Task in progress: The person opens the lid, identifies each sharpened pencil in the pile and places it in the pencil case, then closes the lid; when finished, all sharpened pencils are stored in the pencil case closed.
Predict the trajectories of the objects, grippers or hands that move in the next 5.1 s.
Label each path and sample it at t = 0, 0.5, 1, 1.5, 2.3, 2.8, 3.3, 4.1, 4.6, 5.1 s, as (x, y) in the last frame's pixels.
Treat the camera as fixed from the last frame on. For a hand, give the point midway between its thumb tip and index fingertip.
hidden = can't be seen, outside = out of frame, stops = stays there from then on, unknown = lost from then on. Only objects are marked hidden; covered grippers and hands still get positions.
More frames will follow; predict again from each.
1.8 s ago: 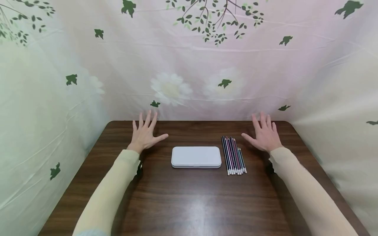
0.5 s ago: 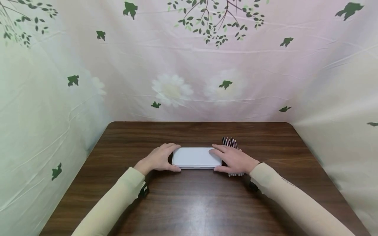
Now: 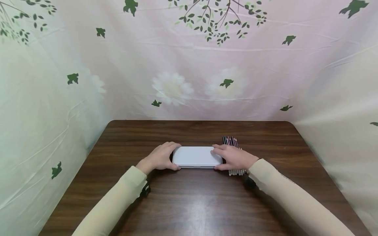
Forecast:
white hinged pencil case: (197, 157) (197, 157) (197, 158) (197, 157) (197, 150) stops
left hand: (183, 158) (183, 158) (183, 159) (182, 156) (179, 151) (181, 158) stops
right hand: (216, 161) (216, 162) (218, 162) (217, 150) (219, 133) (219, 140) (219, 142) (240, 146) (246, 153) (250, 156)

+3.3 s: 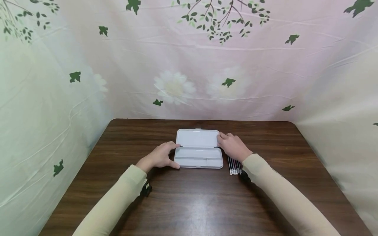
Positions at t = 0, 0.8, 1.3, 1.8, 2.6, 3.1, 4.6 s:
short green pencil: hidden (246, 163) (246, 161) (251, 162) (244, 154) (213, 157) (190, 165)
right hand: (221, 142) (242, 145) (248, 153) (252, 156) (244, 152) (212, 158) (228, 152)

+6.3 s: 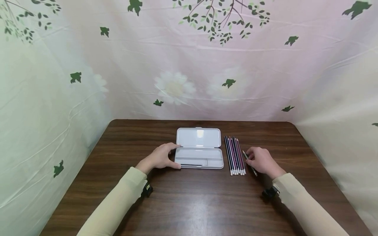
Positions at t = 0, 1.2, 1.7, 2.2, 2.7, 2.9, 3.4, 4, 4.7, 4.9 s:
short green pencil: (250, 163) (228, 150) (203, 155) (192, 164) stops
right hand: (251, 159) (232, 152) (207, 156) (194, 160) (209, 155) (216, 154) (238, 154) (245, 157) stops

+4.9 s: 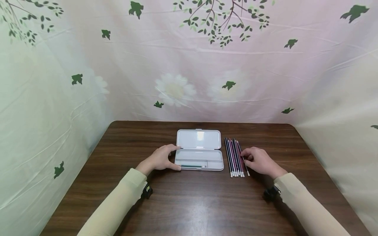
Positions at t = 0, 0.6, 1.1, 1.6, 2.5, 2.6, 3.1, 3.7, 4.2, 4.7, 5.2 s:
long dark sharpened pencil: (243, 158) (247, 158) (249, 154) (241, 153) (210, 156) (207, 156) (197, 161) stops
long pink striped pencil: (240, 158) (240, 158) (240, 158) (240, 158) (240, 158) (240, 158) (240, 158) (240, 158) (241, 167) (243, 167) (247, 164)
right hand: (247, 160) (250, 160) (253, 157) (246, 155) (217, 157) (213, 157) (205, 155) (232, 156) (242, 166) (246, 167) (250, 164)

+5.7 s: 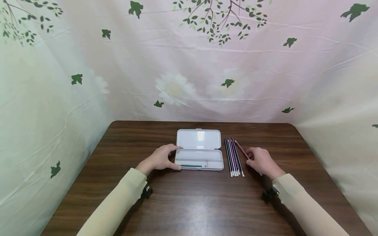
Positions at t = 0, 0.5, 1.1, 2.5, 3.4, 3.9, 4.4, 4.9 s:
long pink striped pencil: (248, 157) (248, 152) (233, 149) (198, 154) stops
long dark pencil: (239, 158) (239, 158) (239, 158) (239, 158) (239, 158) (239, 158) (242, 155) (241, 147)
right hand: (251, 159) (251, 153) (238, 152) (210, 152) (236, 154) (240, 156) stops

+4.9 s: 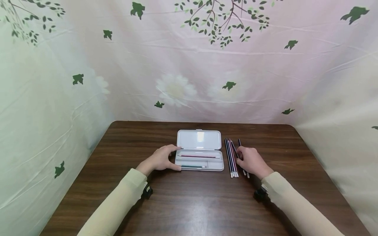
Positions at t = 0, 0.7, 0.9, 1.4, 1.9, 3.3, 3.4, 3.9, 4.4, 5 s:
long blue striped pencil: (239, 157) (240, 155) (238, 153) (233, 152) (223, 152) (198, 158) stops
right hand: (241, 157) (244, 156) (244, 156) (240, 155) (229, 155) (211, 154) (215, 153) (231, 153) (234, 156) (232, 156)

